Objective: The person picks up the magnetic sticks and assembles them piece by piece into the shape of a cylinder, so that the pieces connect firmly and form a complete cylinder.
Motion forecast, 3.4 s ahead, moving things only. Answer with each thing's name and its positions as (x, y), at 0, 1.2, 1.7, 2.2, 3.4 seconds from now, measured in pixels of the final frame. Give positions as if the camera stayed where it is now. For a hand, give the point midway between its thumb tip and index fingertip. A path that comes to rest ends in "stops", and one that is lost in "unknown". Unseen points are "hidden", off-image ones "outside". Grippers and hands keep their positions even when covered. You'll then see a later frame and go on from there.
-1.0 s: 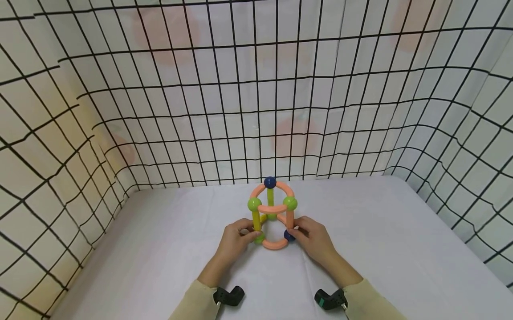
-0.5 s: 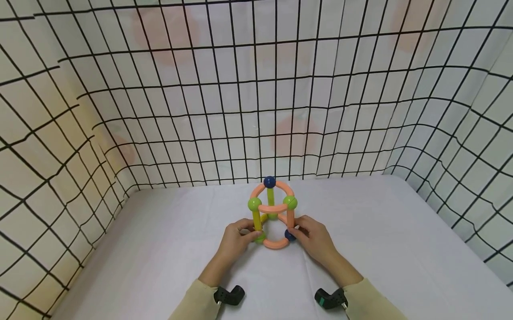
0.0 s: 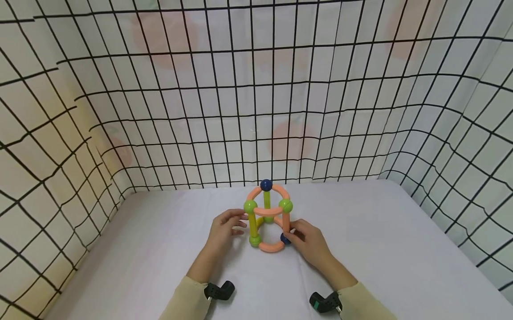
left hand: (248, 214) (265, 183) (264, 183) (262, 184) (260, 235)

